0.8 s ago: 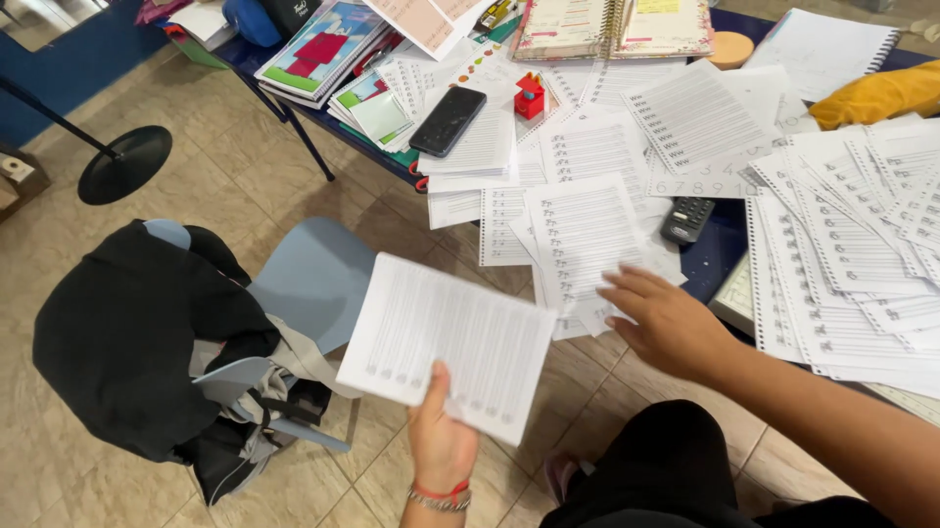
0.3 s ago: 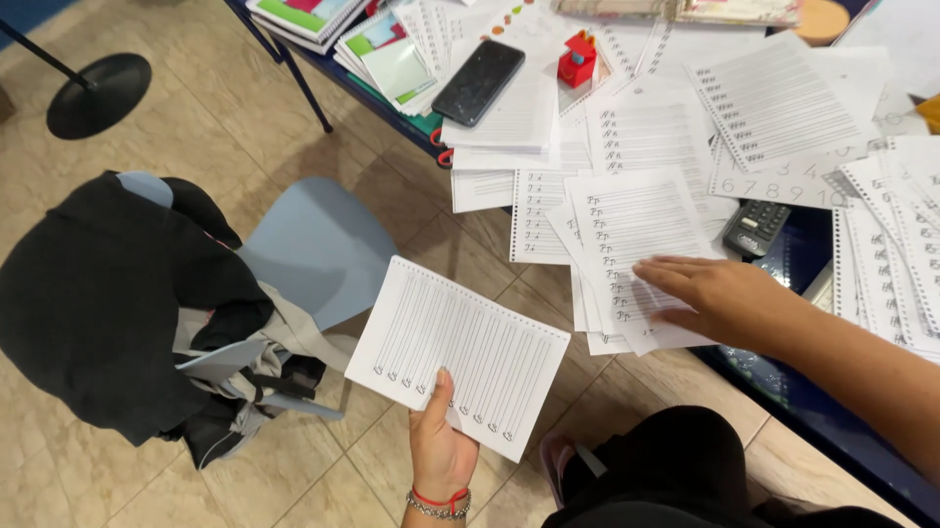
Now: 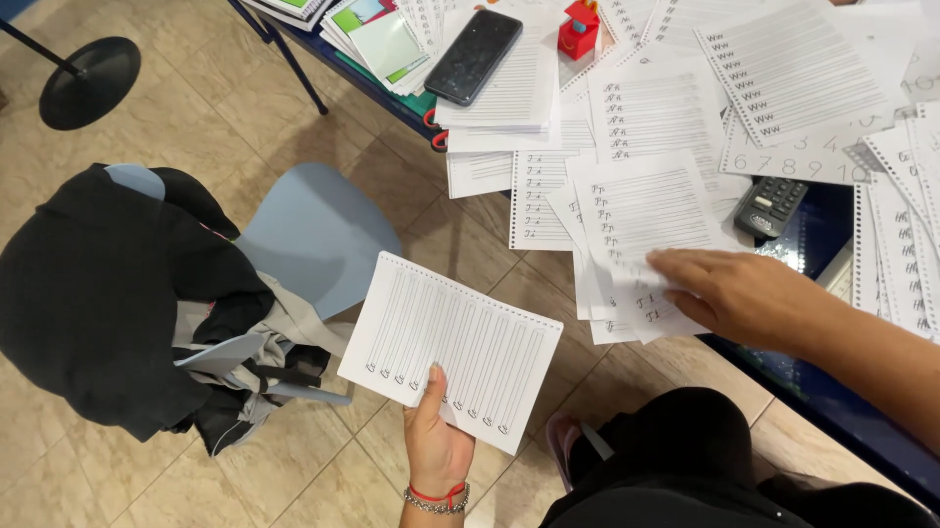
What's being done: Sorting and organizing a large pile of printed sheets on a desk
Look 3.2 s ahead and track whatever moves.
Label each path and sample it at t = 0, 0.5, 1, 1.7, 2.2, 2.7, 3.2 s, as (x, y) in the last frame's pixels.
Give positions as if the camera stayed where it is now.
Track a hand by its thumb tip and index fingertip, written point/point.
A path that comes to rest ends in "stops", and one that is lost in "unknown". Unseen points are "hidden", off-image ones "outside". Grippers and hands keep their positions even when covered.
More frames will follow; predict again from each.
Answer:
Pp handwriting practice sheet: (651, 235) (671, 218) (663, 235) (666, 217) stops
right hand: (673, 302)/(649, 253) (711, 299)/(656, 293) (663, 316)/(656, 308) (645, 308)/(639, 288) (670, 271)/(670, 260) (638, 310)/(643, 285) (652, 276)/(663, 277)

